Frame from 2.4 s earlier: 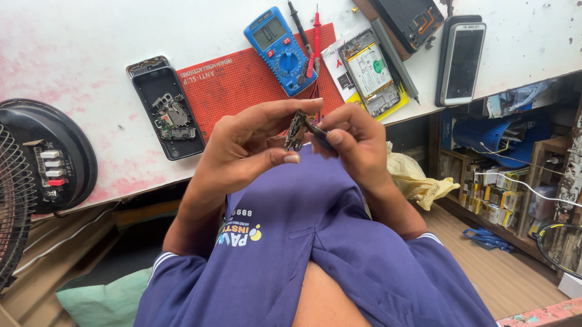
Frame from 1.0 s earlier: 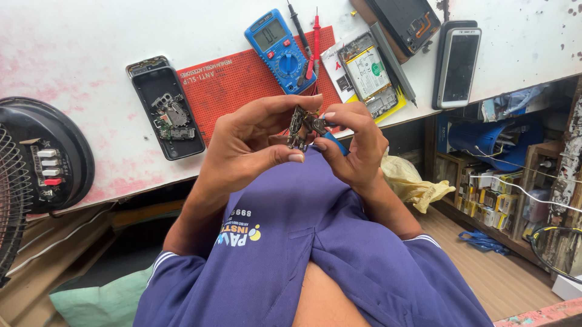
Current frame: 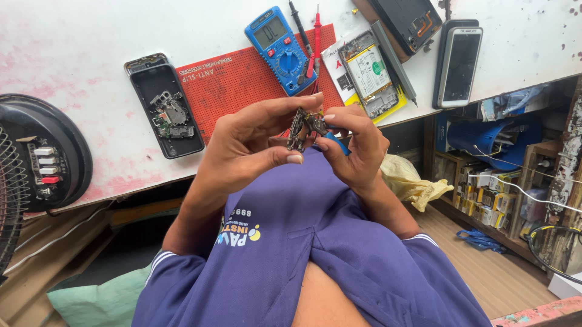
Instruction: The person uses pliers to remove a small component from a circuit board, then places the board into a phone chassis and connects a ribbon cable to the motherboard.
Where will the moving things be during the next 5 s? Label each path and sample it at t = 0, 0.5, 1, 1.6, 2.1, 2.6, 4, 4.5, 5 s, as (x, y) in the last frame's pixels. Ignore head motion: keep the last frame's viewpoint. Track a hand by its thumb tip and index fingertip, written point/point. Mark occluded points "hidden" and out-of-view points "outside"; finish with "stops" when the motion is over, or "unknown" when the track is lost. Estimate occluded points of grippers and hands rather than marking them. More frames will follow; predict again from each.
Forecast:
phone circuit board: (297, 130) (292, 139) (288, 145) (289, 139) (303, 134) (311, 128) (303, 116) stops
left hand: (300, 156)/(309, 99) (289, 153)/(310, 107) (281, 145)/(308, 113) (281, 148)/(303, 104) (311, 163)/(305, 115) (323, 160)/(306, 135) (317, 163)/(300, 84) (317, 156)/(298, 83) (321, 153)/(297, 79)
right hand: (316, 141)/(333, 116) (329, 144)/(331, 125) (325, 150)/(332, 126) (321, 147)/(336, 122) (324, 144)/(342, 121) (331, 156)/(338, 129) (319, 150)/(338, 119) (319, 147)/(336, 121) (331, 149)/(334, 120)

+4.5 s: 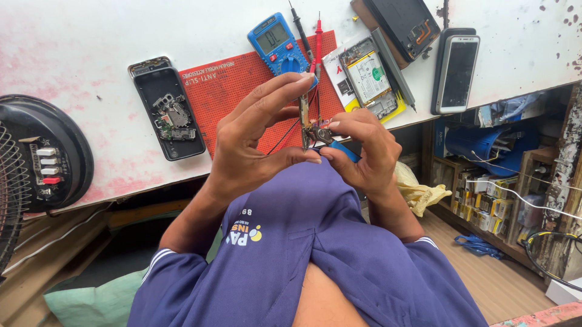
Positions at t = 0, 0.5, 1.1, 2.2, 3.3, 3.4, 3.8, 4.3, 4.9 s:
phone circuit board: (304, 118) (306, 117) (308, 121) (301, 124) (298, 123) (298, 123) (288, 112) (298, 111) (304, 113)
blue-handled cutting pliers: (335, 144) (332, 140) (332, 138) (329, 144) (327, 142) (327, 142) (344, 135) (349, 127) (347, 116)
small twisted gold metal strip: hidden hidden hidden (317, 122) (313, 121) (313, 121) (306, 118) (311, 124) (316, 124)
left hand: (319, 158)/(300, 86) (322, 155)/(300, 82) (326, 153)/(299, 91) (319, 159)/(288, 101) (316, 162)/(282, 106) (317, 164)/(282, 107) (303, 164)/(265, 81) (298, 162)/(278, 70) (308, 157)/(295, 79)
right hand: (320, 149)/(337, 123) (332, 151)/(335, 123) (352, 140)/(335, 129) (350, 140)/(328, 130) (340, 147)/(329, 133) (340, 146)/(329, 132) (343, 144)/(333, 117) (317, 128)/(330, 102) (324, 128)/(331, 102)

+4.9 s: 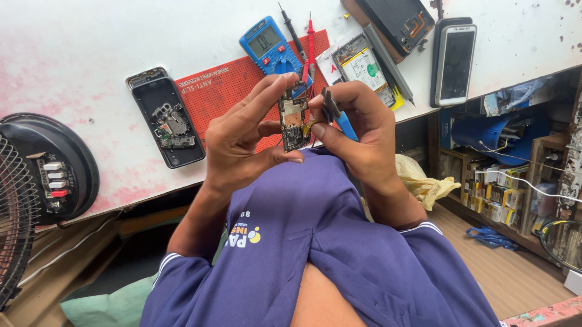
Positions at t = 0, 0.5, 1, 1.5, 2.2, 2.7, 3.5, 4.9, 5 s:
phone circuit board: (295, 116) (296, 123) (295, 117) (275, 105) (289, 115) (287, 110) (275, 132) (288, 129) (287, 129)
blue-handled cutting pliers: (339, 116) (331, 111) (344, 114) (370, 122) (319, 130) (310, 121) (311, 131) (321, 125) (323, 125)
small twisted gold metal strip: (307, 126) (308, 123) (308, 119) (303, 106) (306, 103) (310, 103) (306, 110) (307, 97) (309, 98)
left hand: (302, 159)/(283, 83) (306, 157)/(296, 93) (309, 147)/(287, 87) (298, 134)/(256, 76) (303, 132)/(282, 94) (299, 127)/(281, 112) (290, 159)/(273, 104) (307, 149)/(282, 110) (307, 153)/(281, 112)
right hand: (317, 129)/(322, 103) (327, 131)/(315, 105) (320, 126)/(325, 100) (344, 122)/(357, 88) (308, 137)/(310, 107) (320, 130)/(306, 121) (310, 141)/(306, 120) (330, 133)/(313, 120) (335, 134)/(313, 118)

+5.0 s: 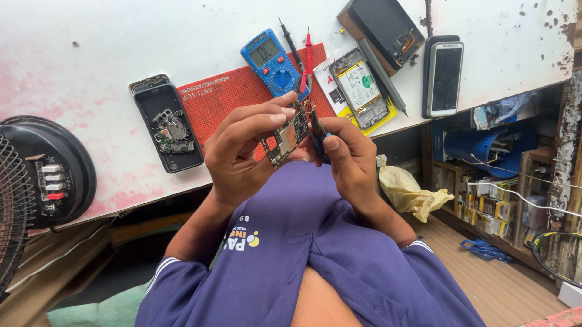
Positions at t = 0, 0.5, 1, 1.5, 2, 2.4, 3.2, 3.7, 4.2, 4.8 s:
phone circuit board: (286, 135) (263, 128) (254, 132) (265, 138) (280, 147) (282, 147) (284, 149) (282, 150) (262, 145) (220, 133)
blue-handled cutting pliers: (320, 133) (316, 115) (308, 120) (347, 150) (349, 149) (350, 151) (351, 155) (350, 157) (347, 152) (306, 131)
small twisted gold metal strip: (308, 105) (290, 106) (272, 107) (256, 107) stops
left hand: (304, 158)/(281, 118) (277, 150)/(251, 98) (267, 155)/(236, 102) (276, 167)/(249, 115) (289, 175)/(266, 124) (291, 177)/(270, 120) (290, 180)/(271, 123) (289, 184)/(271, 128) (274, 177)/(247, 121) (241, 159)/(201, 113)
right hand: (332, 141)/(311, 126) (319, 125)/(316, 98) (301, 128)/(295, 99) (323, 151)/(330, 137) (318, 156)/(333, 134) (319, 158)/(333, 140) (321, 162)/(333, 146) (320, 165)/(333, 146) (324, 162)/(330, 140) (306, 143)/(301, 116)

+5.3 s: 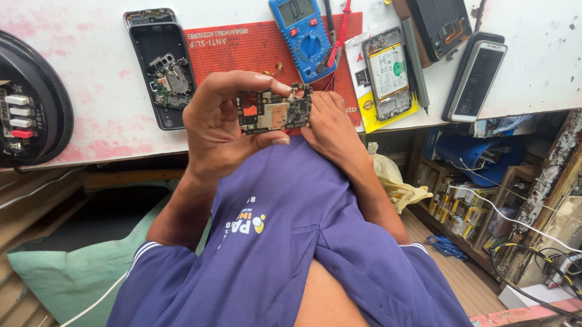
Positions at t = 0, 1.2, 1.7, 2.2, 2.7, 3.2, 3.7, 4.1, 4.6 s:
phone circuit board: (275, 109) (301, 143) (301, 142) (300, 145) (298, 146) (299, 147) (299, 148) (299, 150) (300, 155)
left hand: (286, 142)/(263, 80) (304, 182)/(293, 113) (304, 186)/(292, 111) (304, 188)/(291, 113) (301, 189)/(289, 114) (301, 189)/(291, 116) (303, 191)/(292, 115) (304, 194)/(293, 116) (304, 194)/(292, 122)
right hand: (303, 124)/(297, 98) (321, 162)/(342, 147) (322, 166)/(343, 146) (323, 172)/(341, 146) (324, 177)/(340, 148) (325, 178)/(341, 150) (326, 179)/(341, 151) (326, 180)/(340, 151) (325, 182)/(342, 157)

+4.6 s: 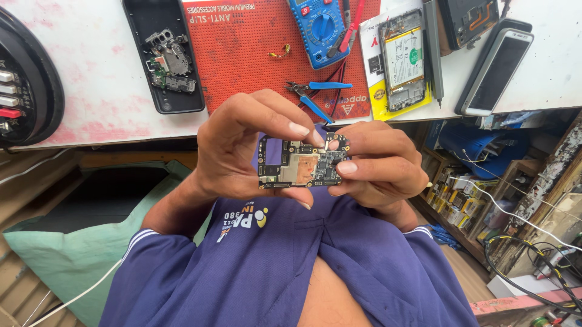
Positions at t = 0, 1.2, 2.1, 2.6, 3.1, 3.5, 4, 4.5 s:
right hand: (329, 190)/(348, 165) (333, 178)/(331, 182) (330, 171)/(335, 176) (326, 172)/(329, 173) (334, 181)/(363, 152) (332, 182)/(364, 143) (334, 183)/(363, 143) (335, 181)/(360, 140)

